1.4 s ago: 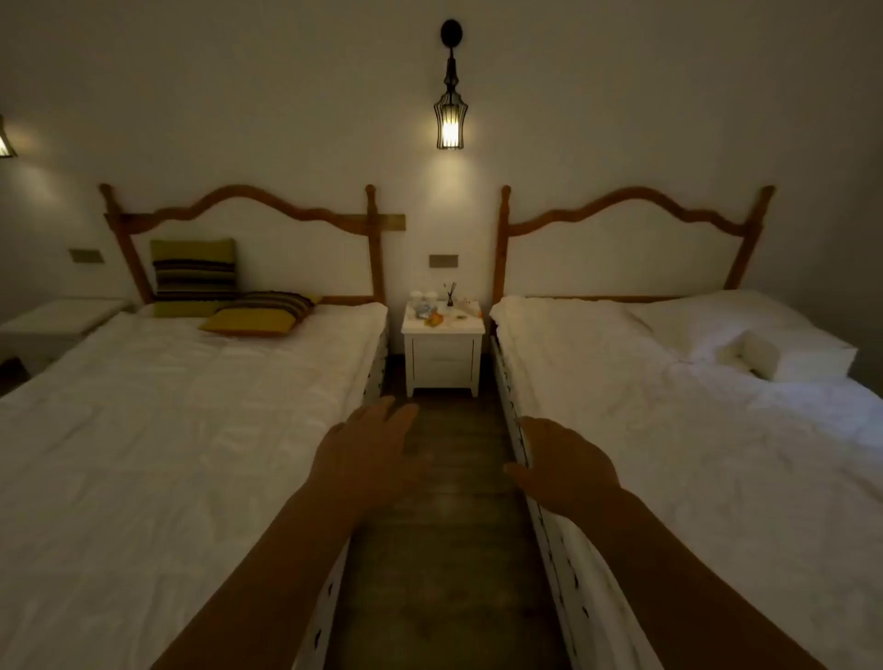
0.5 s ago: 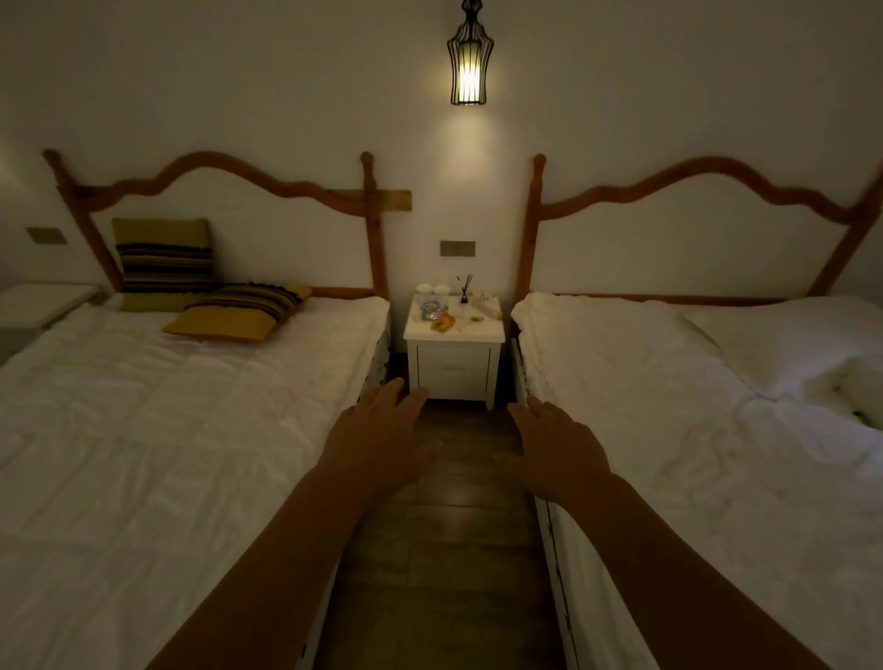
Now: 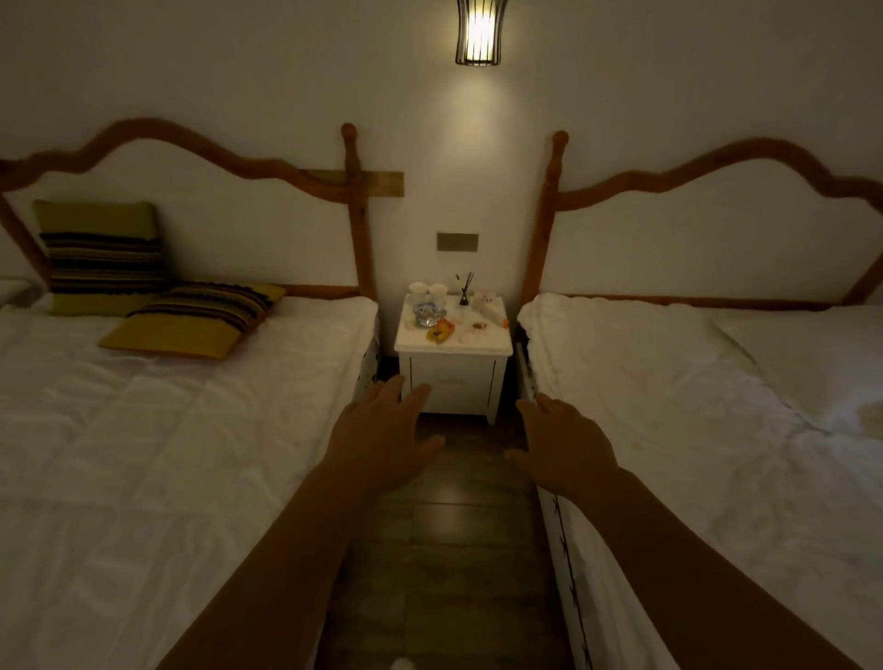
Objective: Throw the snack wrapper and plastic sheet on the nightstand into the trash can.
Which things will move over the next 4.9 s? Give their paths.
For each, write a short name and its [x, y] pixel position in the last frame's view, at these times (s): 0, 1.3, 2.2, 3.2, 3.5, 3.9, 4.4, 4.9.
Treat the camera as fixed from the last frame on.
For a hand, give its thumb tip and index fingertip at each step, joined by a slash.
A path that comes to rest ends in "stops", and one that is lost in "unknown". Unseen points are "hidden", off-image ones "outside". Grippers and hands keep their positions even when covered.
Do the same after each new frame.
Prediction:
blue and orange snack wrappers: [432, 319] [432, 319] [428, 310] [436, 292] [432, 251] [412, 214] [359, 243] [293, 330]
clear plastic sheet: [493, 314] [493, 314] [476, 308] [461, 287] [454, 244] [439, 209] [391, 219] [319, 276]
left hand: [445, 435]/[425, 373] [452, 303]/[437, 288] [445, 327]/[435, 314] [434, 304]/[437, 303] [429, 261]/[432, 260] [414, 225]/[416, 224] [366, 257]/[366, 252] [320, 344]/[307, 335]
right hand: [503, 451]/[520, 395] [483, 312]/[489, 307] [479, 319]/[480, 307] [466, 303]/[465, 286] [459, 265]/[459, 243] [448, 236]/[444, 208] [406, 246]/[390, 219] [343, 304]/[308, 278]

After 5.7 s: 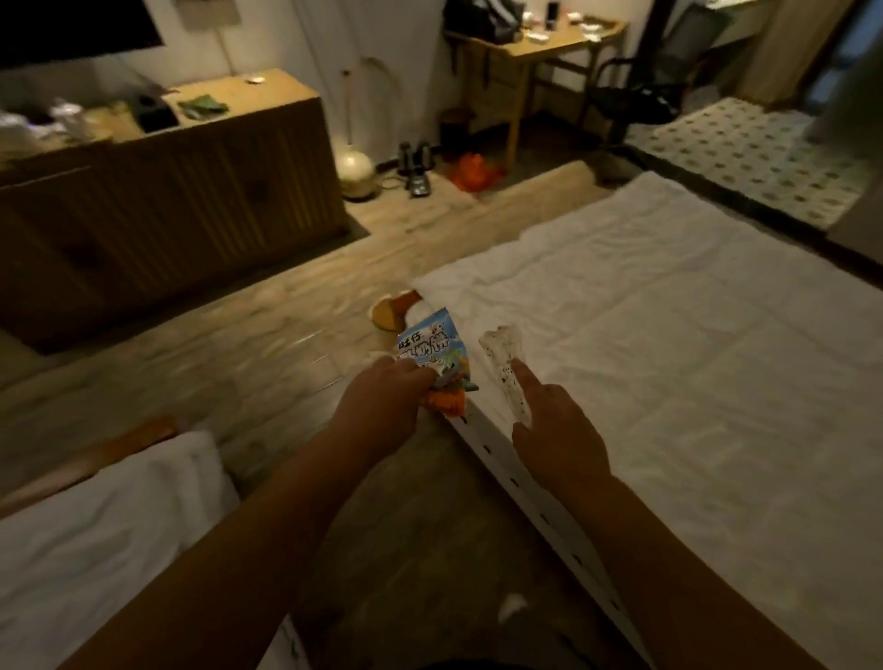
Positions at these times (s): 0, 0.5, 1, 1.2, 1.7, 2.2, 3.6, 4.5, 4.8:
blue and orange snack wrappers: [437, 358] [334, 263] [273, 220] [248, 200] [273, 172] [352, 182] [411, 314] [395, 303] [395, 303]
clear plastic sheet: [505, 363] [382, 256] [309, 215] [285, 193] [310, 177] [374, 191] [419, 317] hidden hidden
left hand: [417, 395]/[436, 376] [326, 291]/[337, 279] [263, 240]/[274, 229] [236, 218]/[248, 207] [261, 183]/[272, 177] [334, 185]/[347, 188] [405, 316]/[407, 312] [392, 202]/[409, 190] [376, 124]/[398, 108]
right hand: [512, 418]/[523, 353] [402, 288]/[390, 242] [328, 247]/[315, 202] [300, 226]/[291, 184] [313, 204]/[316, 170] [369, 199]/[383, 183] [404, 318]/[423, 319] [387, 220]/[410, 219] [376, 144]/[406, 129]

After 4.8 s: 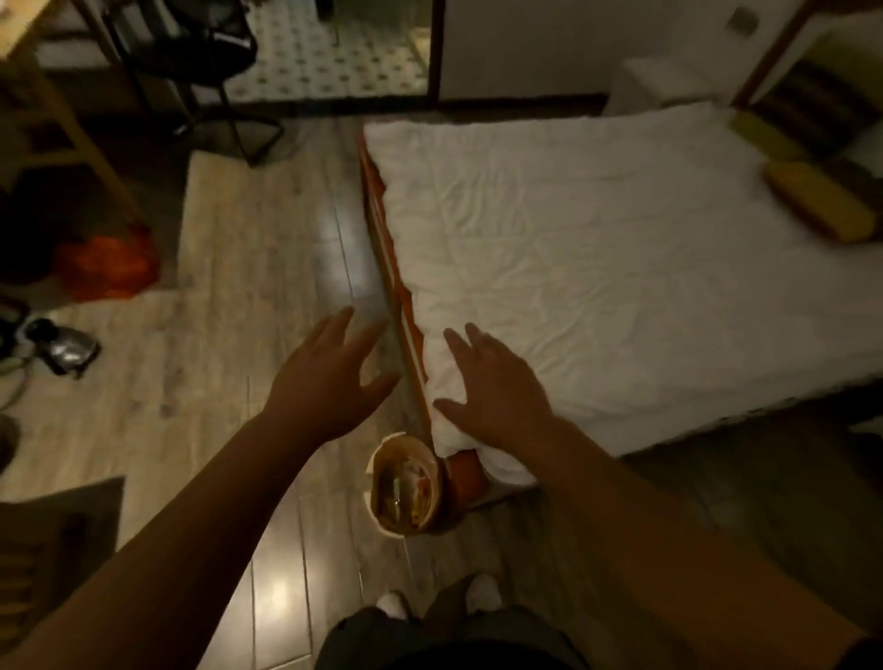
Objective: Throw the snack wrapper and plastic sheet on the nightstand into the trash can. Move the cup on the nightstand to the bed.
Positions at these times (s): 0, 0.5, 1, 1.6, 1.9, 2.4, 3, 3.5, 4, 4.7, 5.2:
left hand: [401, 371]/[383, 307] [595, 357]/[590, 253] outside outside outside outside outside outside outside outside outside
right hand: [431, 395]/[448, 322] [607, 383]/[664, 295] outside outside outside outside outside outside outside outside outside

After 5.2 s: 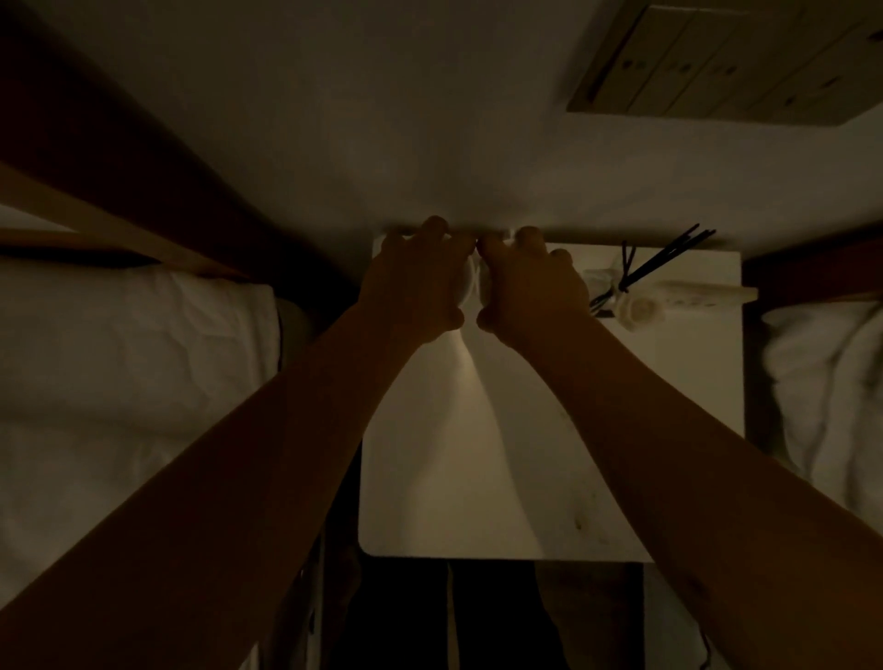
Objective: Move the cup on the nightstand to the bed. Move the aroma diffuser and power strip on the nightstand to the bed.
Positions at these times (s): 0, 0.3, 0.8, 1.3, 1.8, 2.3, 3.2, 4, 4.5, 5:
white cup: [441, 280] [437, 280] [109, 419] hidden hidden hidden outside outside outside hidden
white cup: [502, 280] [503, 277] [341, 356] hidden hidden hidden outside hidden hidden hidden
left hand: [462, 310]/[466, 237] [461, 312]/[460, 243] [208, 529]/[146, 343] unknown
right hand: [482, 317]/[485, 242] [478, 318]/[482, 240] [347, 482]/[286, 293] unknown

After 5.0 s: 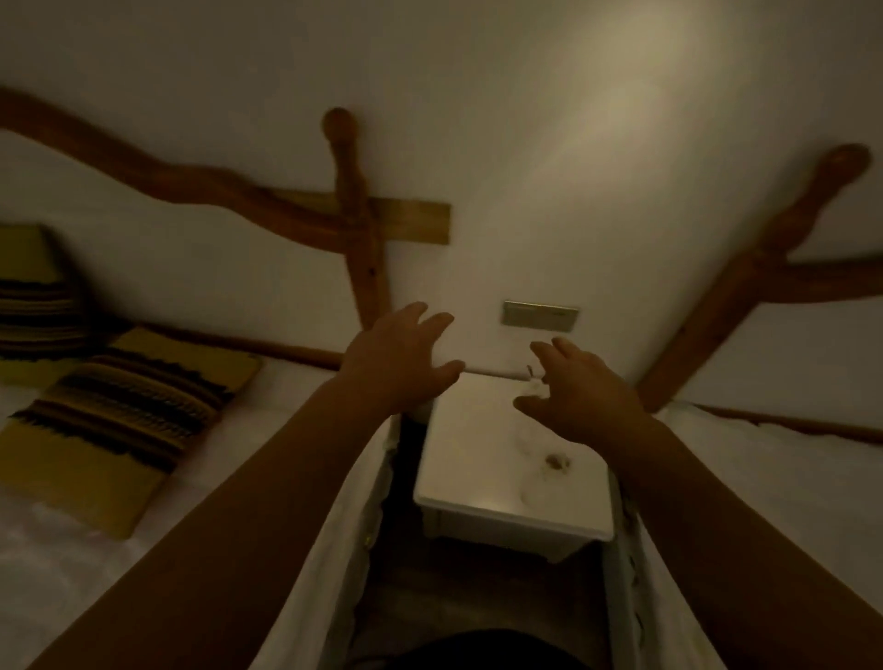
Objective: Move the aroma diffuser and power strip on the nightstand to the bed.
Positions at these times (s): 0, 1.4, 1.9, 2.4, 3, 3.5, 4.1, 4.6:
reed diffuser with white rose: [533, 380] [533, 380] [534, 384] [525, 381] [441, 345] [361, 283] [10, 506] outside
small white power strip: [566, 398] [566, 398] [559, 401] [555, 395] [494, 349] [445, 287] [204, 418] [124, 494]
left hand: [464, 361]/[449, 307] [532, 412]/[519, 389] [543, 402]/[537, 389] [526, 395]/[526, 381] [446, 366]/[435, 356] [384, 308]/[373, 297] [100, 483]/[53, 473] [35, 610]/outside
right hand: [509, 398]/[530, 340] [559, 401]/[562, 379] [561, 402]/[561, 394] [559, 398]/[559, 391] [499, 356]/[499, 350] [453, 294]/[446, 286] [234, 413]/[214, 404] [156, 483]/[147, 489]

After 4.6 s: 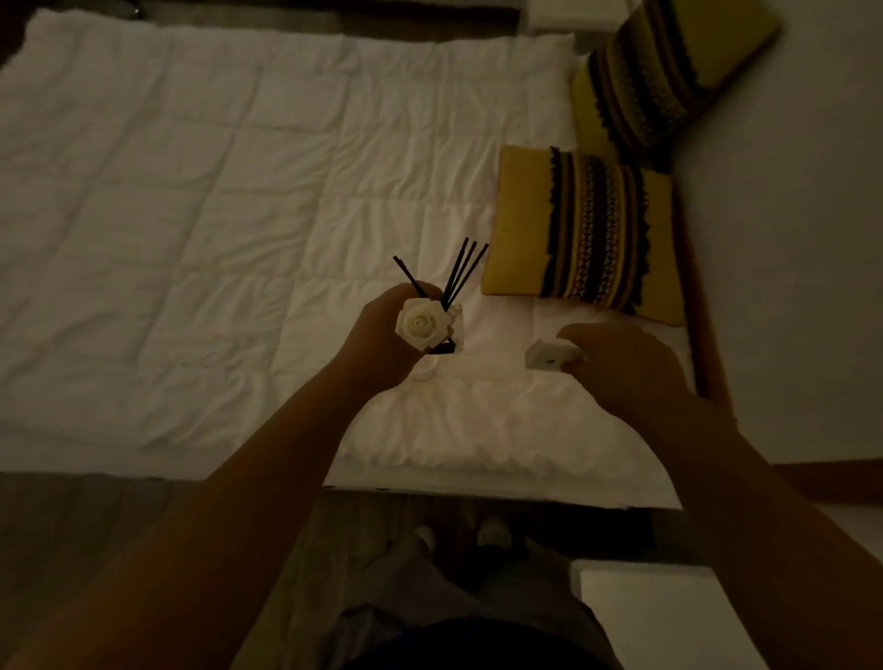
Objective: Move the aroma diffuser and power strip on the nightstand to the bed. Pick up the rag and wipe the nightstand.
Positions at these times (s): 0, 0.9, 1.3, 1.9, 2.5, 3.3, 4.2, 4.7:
reed diffuser with white rose: [429, 322] [471, 369] [474, 367] [474, 367] [474, 367] [474, 367] hidden hidden
small white power strip: [555, 355] [504, 371] [517, 367] [517, 367] [517, 367] [517, 367] hidden hidden
left hand: [444, 330]/[442, 303] [475, 375]/[479, 358] [478, 376]/[478, 351] [541, 307]/[500, 201] [665, 181]/outside outside unknown
right hand: [562, 354]/[553, 347] [519, 375]/[513, 378] [515, 382]/[511, 363] [579, 309]/[627, 229] [682, 196]/[785, 13] [20, 291]/[61, 88] unknown

